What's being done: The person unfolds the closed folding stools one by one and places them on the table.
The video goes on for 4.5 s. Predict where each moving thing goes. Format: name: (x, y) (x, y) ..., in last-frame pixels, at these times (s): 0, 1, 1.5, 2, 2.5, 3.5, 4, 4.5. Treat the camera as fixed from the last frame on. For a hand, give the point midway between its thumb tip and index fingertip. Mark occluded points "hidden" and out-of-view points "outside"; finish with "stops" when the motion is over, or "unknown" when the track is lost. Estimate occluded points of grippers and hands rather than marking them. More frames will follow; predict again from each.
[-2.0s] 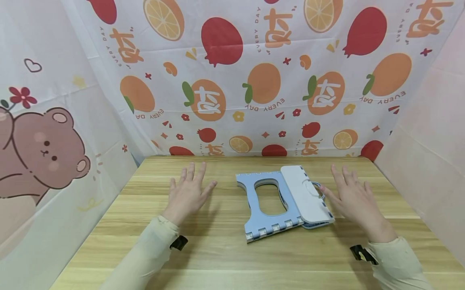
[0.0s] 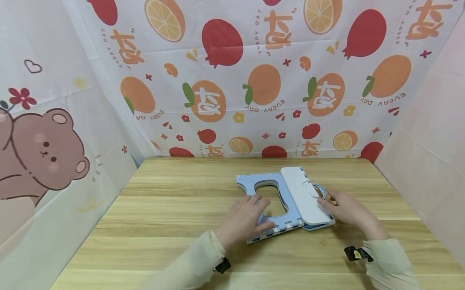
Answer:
blue and white folding stool: (286, 203) (285, 203) (285, 203) (281, 201) (275, 198) (273, 198) (275, 194) (278, 188)
left hand: (261, 214) (262, 225) (260, 227) (253, 225) (245, 224) (244, 224) (245, 222) (250, 218)
right hand: (310, 199) (307, 210) (307, 211) (300, 210) (295, 208) (292, 207) (295, 199) (300, 190)

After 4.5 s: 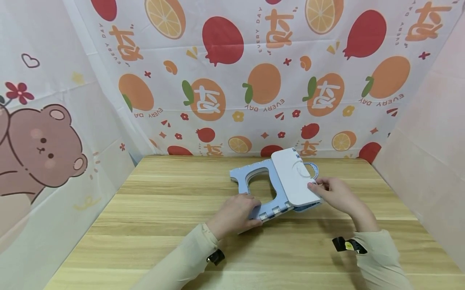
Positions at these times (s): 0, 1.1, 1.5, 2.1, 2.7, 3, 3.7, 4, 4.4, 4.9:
blue and white folding stool: (277, 187) (283, 180) (285, 179) (286, 177) (287, 176) (287, 176) (285, 176) (284, 177) stops
left hand: (249, 217) (256, 213) (257, 213) (260, 213) (263, 214) (264, 215) (268, 217) stops
right hand: (299, 189) (306, 172) (306, 169) (304, 164) (302, 163) (300, 163) (293, 165) (289, 168) (283, 175) (273, 195)

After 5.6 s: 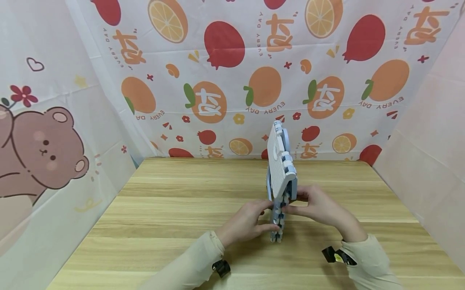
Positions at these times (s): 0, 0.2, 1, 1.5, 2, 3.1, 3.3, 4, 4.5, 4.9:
left hand: (269, 218) (269, 218) (264, 216) (260, 215) (258, 214) (252, 214) (251, 213) (248, 214) (246, 213) (245, 214)
right hand: (269, 205) (269, 205) (274, 204) (277, 202) (282, 201) (291, 201) (292, 201) (295, 202) stops

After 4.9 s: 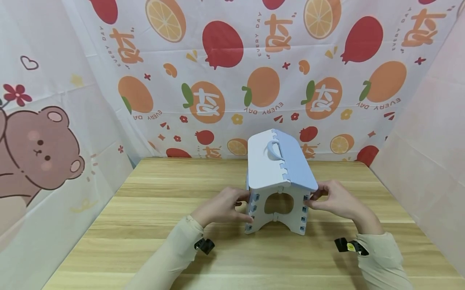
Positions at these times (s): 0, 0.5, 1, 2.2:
left hand: (242, 214) (241, 215) (237, 203) (253, 155)
right hand: (294, 201) (294, 202) (297, 198) (274, 156)

